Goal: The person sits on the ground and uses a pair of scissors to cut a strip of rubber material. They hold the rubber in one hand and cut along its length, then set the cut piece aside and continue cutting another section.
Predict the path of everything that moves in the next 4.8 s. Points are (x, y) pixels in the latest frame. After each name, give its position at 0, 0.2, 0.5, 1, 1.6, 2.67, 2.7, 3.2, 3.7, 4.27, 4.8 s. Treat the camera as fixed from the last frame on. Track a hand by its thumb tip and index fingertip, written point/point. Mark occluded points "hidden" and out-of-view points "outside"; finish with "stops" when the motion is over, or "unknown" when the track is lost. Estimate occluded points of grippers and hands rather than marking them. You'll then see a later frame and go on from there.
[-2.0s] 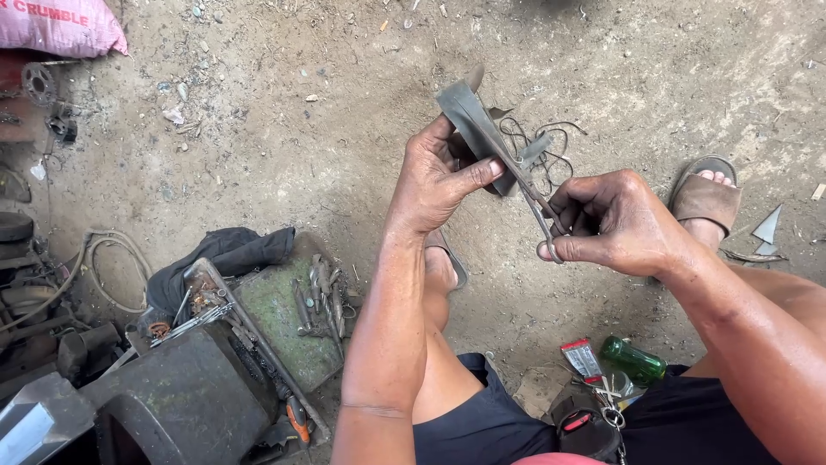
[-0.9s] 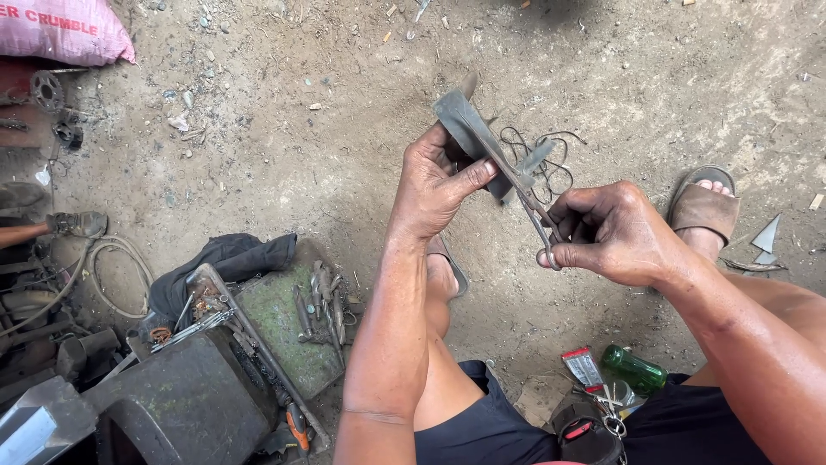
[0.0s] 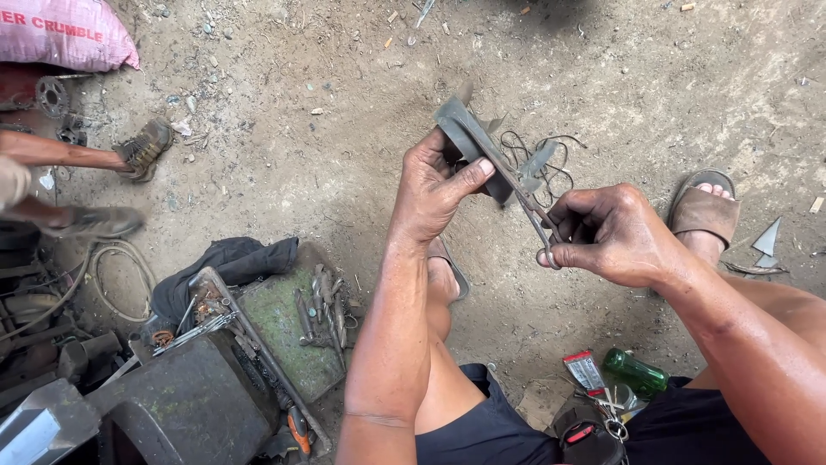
metal scissors: (519, 191) (492, 193) (501, 207) (538, 337) (512, 337) (512, 327) (517, 324) (509, 306) (511, 226) (517, 189) (501, 193)
long dark gray rubber strip: (463, 136) (442, 139) (447, 151) (477, 266) (449, 295) (449, 276) (449, 271) (451, 258) (414, 199) (454, 131) (446, 131)
left hand: (493, 168)/(469, 94) (470, 170)/(448, 128) (488, 179)/(460, 143) (519, 297)/(502, 257) (515, 321)/(483, 280) (502, 308)/(473, 262) (505, 305)/(475, 254) (500, 288)/(479, 257) (493, 227)/(445, 181) (505, 147)/(469, 116) (491, 151)/(421, 79)
right hand: (539, 262)/(549, 235) (521, 258)/(531, 228) (523, 272)/(524, 263) (584, 394)/(580, 391) outside outside outside outside (533, 253)/(518, 233) (542, 224)/(529, 194) (529, 228)/(520, 184)

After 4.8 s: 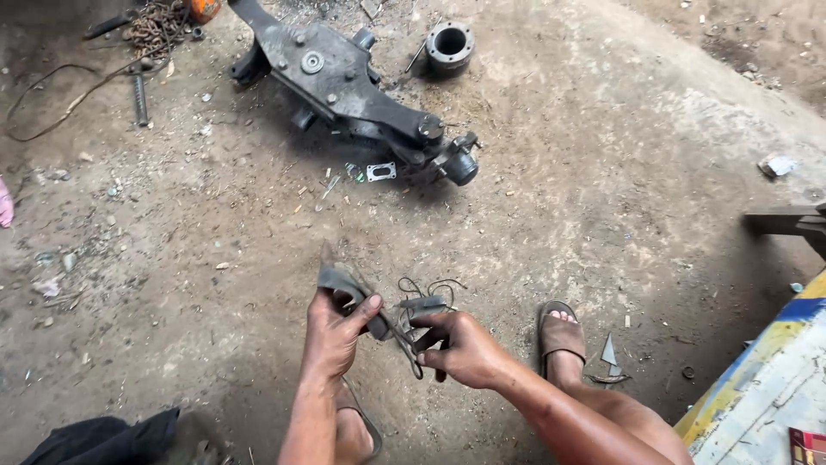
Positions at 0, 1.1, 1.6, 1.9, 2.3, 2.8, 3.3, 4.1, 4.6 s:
left hand: (380, 298)/(322, 246) (358, 294)/(356, 284) (377, 304)/(360, 276) (369, 309)/(354, 280) (369, 308)/(353, 278) (379, 308)/(359, 268) (365, 300)/(351, 276) (369, 310)/(353, 282) (377, 312)/(361, 282)
right hand: (419, 359)/(408, 322) (417, 383)/(408, 348) (421, 380)/(416, 345) (425, 382)/(419, 348) stops

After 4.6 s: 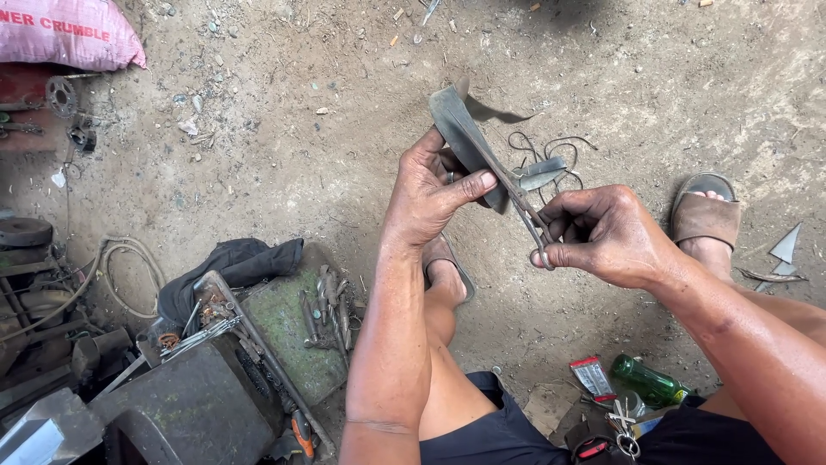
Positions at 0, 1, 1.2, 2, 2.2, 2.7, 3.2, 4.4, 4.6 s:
left hand: (494, 175)/(476, 135) (498, 181)/(478, 137) (502, 183)/(481, 134) (492, 170)/(474, 128) (489, 170)/(471, 127) (513, 176)/(486, 110) (491, 165)/(472, 120) (488, 166)/(474, 130) (494, 174)/(479, 136)

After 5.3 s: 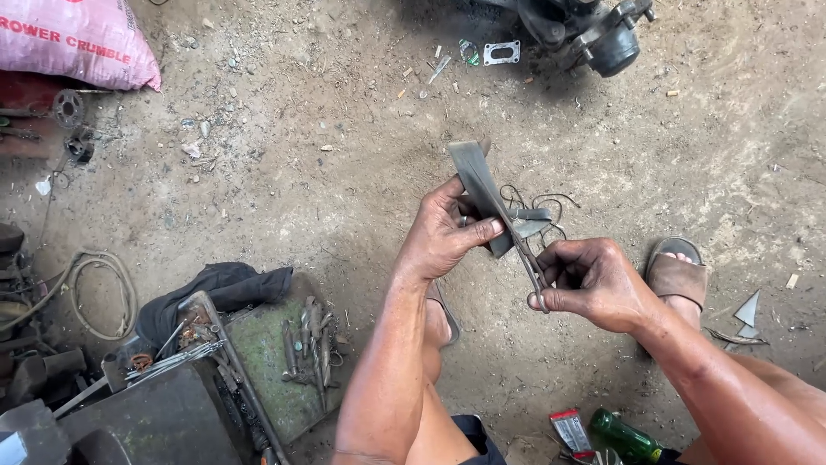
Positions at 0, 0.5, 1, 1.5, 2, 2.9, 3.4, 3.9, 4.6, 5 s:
left hand: (504, 225)/(494, 188) (487, 218)/(476, 182) (497, 225)/(485, 183) (501, 228)/(486, 188) (499, 224)/(487, 185) (495, 216)/(483, 178) (497, 218)/(486, 187) stops

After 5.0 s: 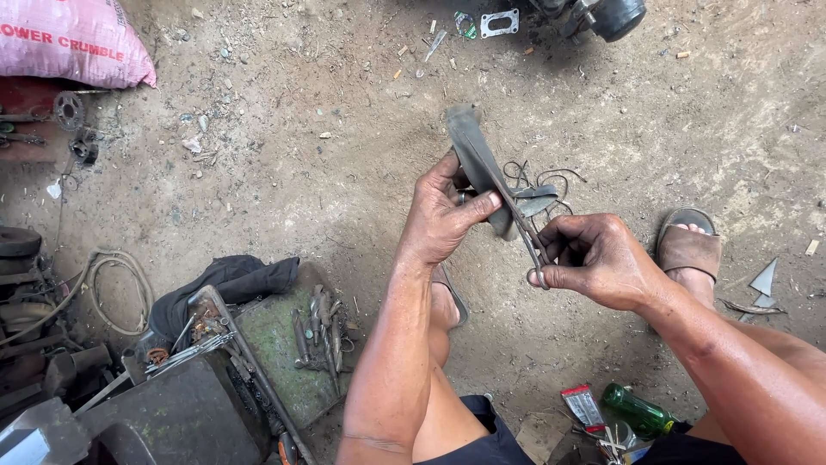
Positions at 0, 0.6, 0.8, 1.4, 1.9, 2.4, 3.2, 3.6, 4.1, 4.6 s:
left hand: (499, 197)/(486, 166) (498, 199)/(484, 157) (491, 192)/(478, 157) (497, 196)/(483, 154) (499, 197)/(482, 144) (497, 194)/(470, 134) (492, 186)/(463, 128) (493, 186)/(469, 137) (490, 186)/(465, 134) (501, 191)/(473, 135)

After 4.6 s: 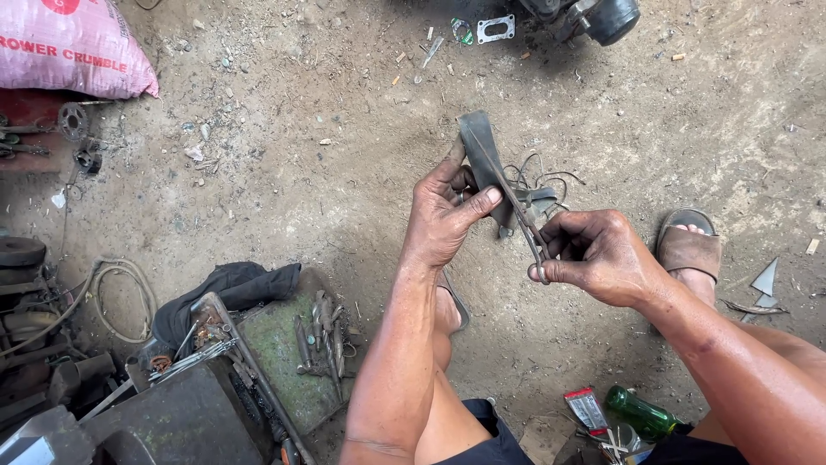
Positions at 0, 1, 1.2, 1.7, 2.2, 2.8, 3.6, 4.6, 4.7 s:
left hand: (496, 196)/(468, 140) (492, 180)/(483, 184) (501, 186)/(491, 191) (504, 185)/(496, 187) (495, 179)/(485, 182) (496, 178)/(485, 183) (502, 182)/(495, 181) (497, 187)/(472, 139) (495, 186)/(469, 135)

